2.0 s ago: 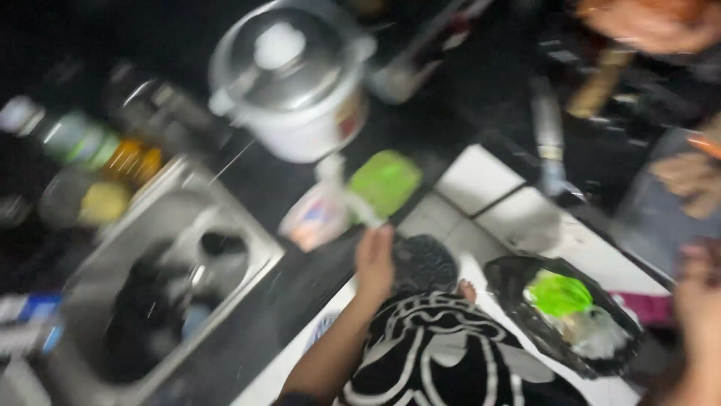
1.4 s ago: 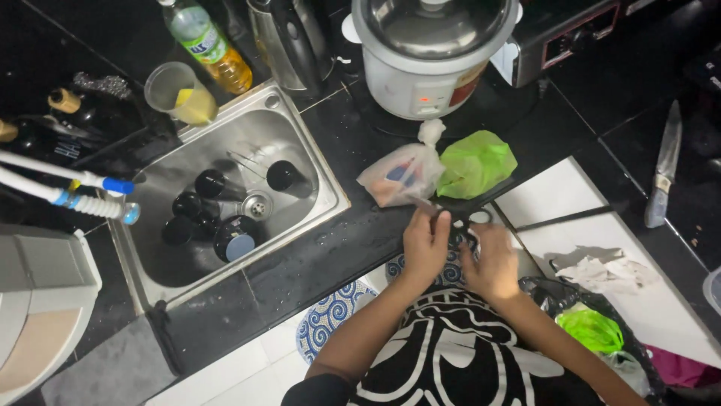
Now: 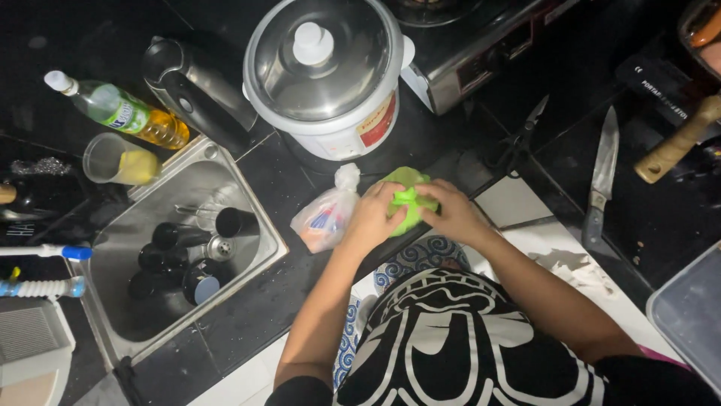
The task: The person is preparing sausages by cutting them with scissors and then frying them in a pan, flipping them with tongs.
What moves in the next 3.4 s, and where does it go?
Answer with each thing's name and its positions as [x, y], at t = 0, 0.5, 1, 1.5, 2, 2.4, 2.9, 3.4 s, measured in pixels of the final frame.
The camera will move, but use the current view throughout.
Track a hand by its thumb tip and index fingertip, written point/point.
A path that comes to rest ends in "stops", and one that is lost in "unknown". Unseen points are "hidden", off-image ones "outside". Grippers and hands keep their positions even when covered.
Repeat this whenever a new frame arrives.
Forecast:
green plastic bag of ham: [407, 201] [403, 202] [403, 200] [407, 207] [403, 211] [399, 210] stops
left hand: [410, 207]/[405, 189] [402, 196]/[398, 189] [398, 193]/[394, 187] [398, 212]/[399, 188] [400, 204]/[402, 185] [403, 194]/[401, 184] [390, 188]/[395, 187] [387, 201]/[396, 200]
right hand: [420, 209]/[416, 186] [409, 201]/[410, 190] [408, 194]/[414, 190] [417, 196]/[414, 178] [414, 197]/[414, 186] [408, 196]/[411, 190] stops

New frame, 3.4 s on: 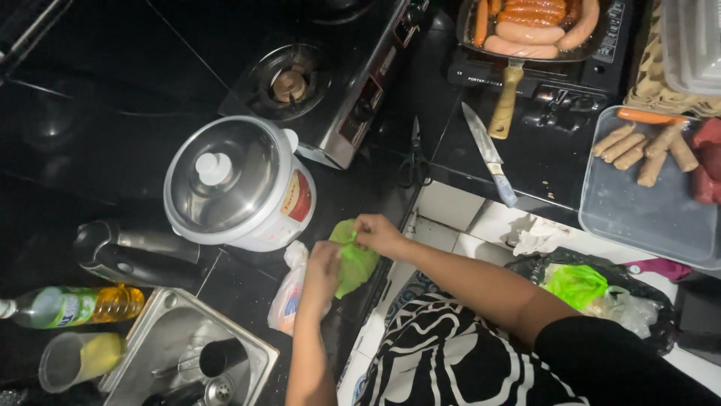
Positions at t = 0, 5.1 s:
green plastic bag of ham: [353, 258] [333, 236]
right hand: [355, 237]/[353, 237] [580, 82]/[601, 80]

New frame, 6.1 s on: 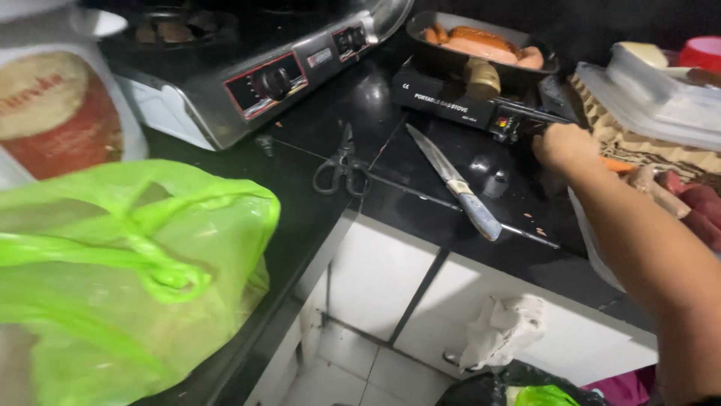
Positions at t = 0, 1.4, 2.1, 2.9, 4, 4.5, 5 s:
green plastic bag of ham: [135, 276] [187, 218] [192, 270] [200, 261] [214, 245] [170, 257] [170, 257]
square pink ham slice: hidden hidden hidden hidden [209, 212] [425, 107] [627, 246]
left hand: [451, 405]/outside [227, 338]/[212, 313] [116, 321]/[126, 328] [202, 261]/[191, 266] [187, 237]/[166, 242] [373, 120]/[331, 105] [591, 238]/[574, 234]
right hand: [538, 136]/[555, 145] [237, 216]/[220, 220] [237, 191]/[229, 189] [269, 288]/[264, 290] [224, 294]/[229, 317] [386, 303]/[369, 315] outside

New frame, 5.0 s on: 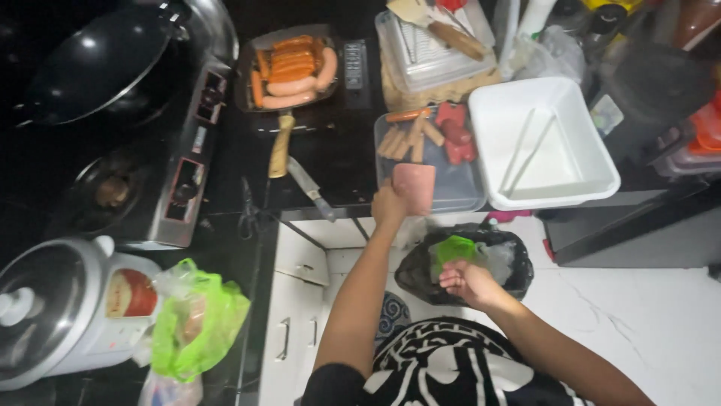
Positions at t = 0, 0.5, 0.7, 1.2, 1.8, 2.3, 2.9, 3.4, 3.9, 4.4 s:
green plastic bag of ham: [197, 321] [197, 321] [197, 321] [197, 321] [197, 321] [197, 321] [197, 321] [197, 321] [212, 314] [211, 317]
square pink ham slice: [413, 188] [396, 188] [392, 187] [393, 190] [399, 187] [390, 194] [389, 195] [405, 190] stops
left hand: [397, 190]/[392, 186] [411, 192]/[407, 188] [402, 194]/[399, 196] [394, 193]/[390, 194] [408, 192]/[404, 178] [411, 196]/[404, 181] [398, 198]/[396, 194] [391, 211]/[384, 199] [205, 318]/[212, 318] [212, 319]/[214, 319]
right hand: [450, 263]/[443, 267] [475, 249]/[466, 253] [466, 239]/[457, 244] [459, 239]/[452, 243] [455, 240]/[449, 244] [452, 237]/[445, 243] [443, 240]/[439, 244] [414, 254]/[411, 262] [293, 323]/[290, 334] [250, 341]/[249, 339]

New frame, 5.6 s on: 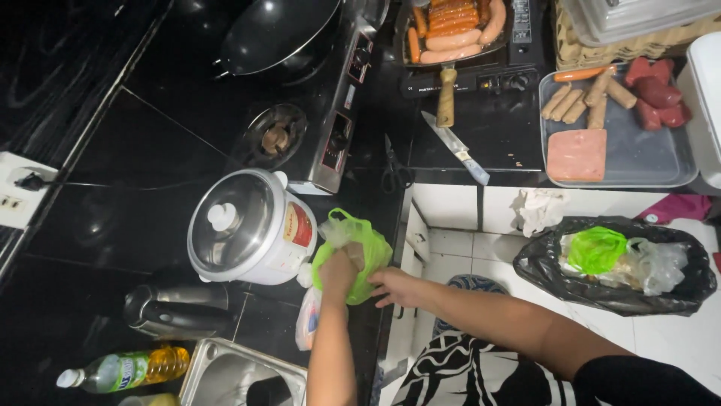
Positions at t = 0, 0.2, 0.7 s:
green plastic bag of ham: [355, 257] [355, 259] [371, 273]
square pink ham slice: [353, 255] [353, 251] [362, 224]
left hand: [353, 264]/[347, 256] [359, 260]/[350, 253] [348, 234]/[342, 228]
right hand: [363, 278]/[374, 273] [364, 276]/[374, 271] [400, 266]/[394, 266]

